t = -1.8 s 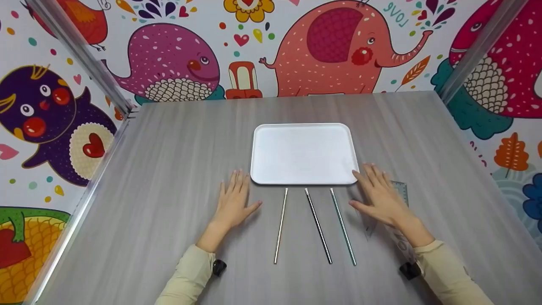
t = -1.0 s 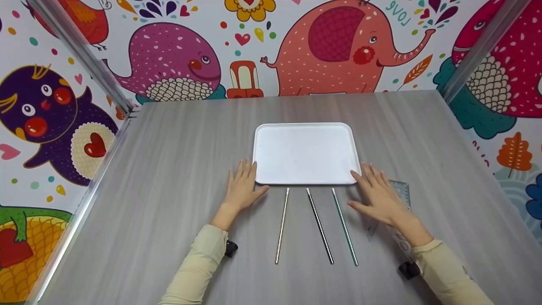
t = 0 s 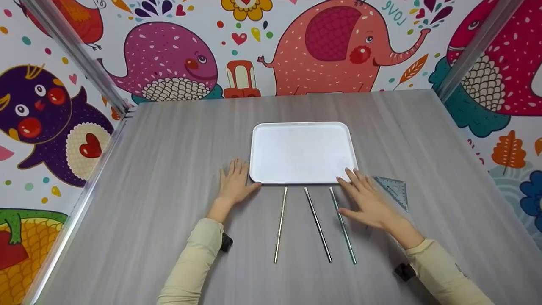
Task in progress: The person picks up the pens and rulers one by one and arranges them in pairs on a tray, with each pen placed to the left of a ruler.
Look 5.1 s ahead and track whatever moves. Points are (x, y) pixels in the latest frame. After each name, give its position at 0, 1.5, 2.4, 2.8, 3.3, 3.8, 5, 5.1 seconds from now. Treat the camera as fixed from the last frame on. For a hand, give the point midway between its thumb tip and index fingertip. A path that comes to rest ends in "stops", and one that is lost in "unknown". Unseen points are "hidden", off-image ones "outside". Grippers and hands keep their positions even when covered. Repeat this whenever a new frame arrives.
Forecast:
right hand: (338, 198) (329, 208) (311, 215) (300, 222) (289, 231) (285, 233) (281, 241) (280, 242)

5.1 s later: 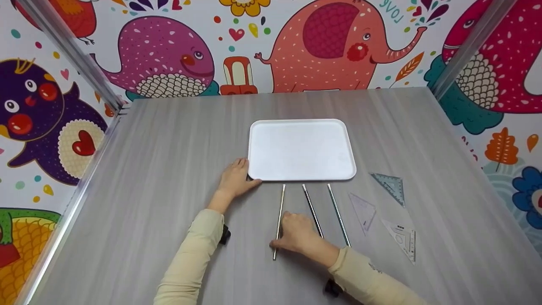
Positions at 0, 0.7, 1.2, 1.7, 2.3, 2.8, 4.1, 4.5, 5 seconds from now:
gold metallic pen: (279, 221) (290, 218) (298, 216) (301, 215) (298, 214) (299, 196) (293, 177) (288, 178) (285, 174)
right hand: (279, 239) (294, 233) (301, 227) (305, 229) (302, 228) (302, 211) (294, 192) (289, 192) (286, 188)

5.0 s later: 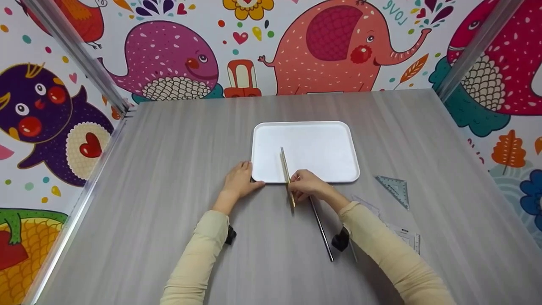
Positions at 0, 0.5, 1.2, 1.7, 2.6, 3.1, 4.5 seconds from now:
gold metallic pen: (288, 176) (285, 169) (275, 164) (271, 158) (268, 157) (265, 157) (264, 153)
right hand: (289, 190) (286, 183) (274, 177) (271, 171) (267, 169) (265, 167) (265, 163)

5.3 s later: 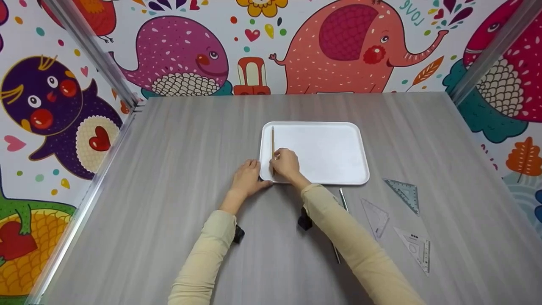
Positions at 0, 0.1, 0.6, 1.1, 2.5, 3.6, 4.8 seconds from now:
right hand: (274, 161) (274, 161) (276, 160) (280, 159) (285, 183) (315, 201) (345, 213)

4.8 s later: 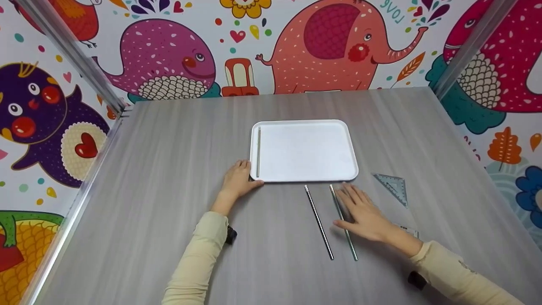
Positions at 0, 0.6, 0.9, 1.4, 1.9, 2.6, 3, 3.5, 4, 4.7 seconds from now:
clear purple triangle ruler: (363, 206) (363, 206) (363, 206) (363, 209) (363, 212) (363, 220) (363, 219) (359, 216) (358, 214) (354, 210)
right hand: (336, 209) (356, 204) (365, 208) (367, 215) (366, 216) (366, 219) (366, 215) (366, 211) (363, 209) (361, 204)

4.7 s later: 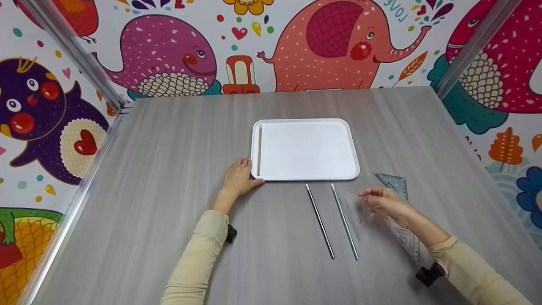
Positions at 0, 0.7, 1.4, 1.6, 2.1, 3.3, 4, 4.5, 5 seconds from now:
clear purple triangle ruler: (357, 209) (351, 207) (344, 205) (341, 204) (335, 201) (320, 182) (308, 169) (306, 165) (299, 160)
right hand: (362, 203) (357, 200) (351, 201) (347, 201) (342, 199) (324, 183) (314, 169) (311, 164) (305, 161)

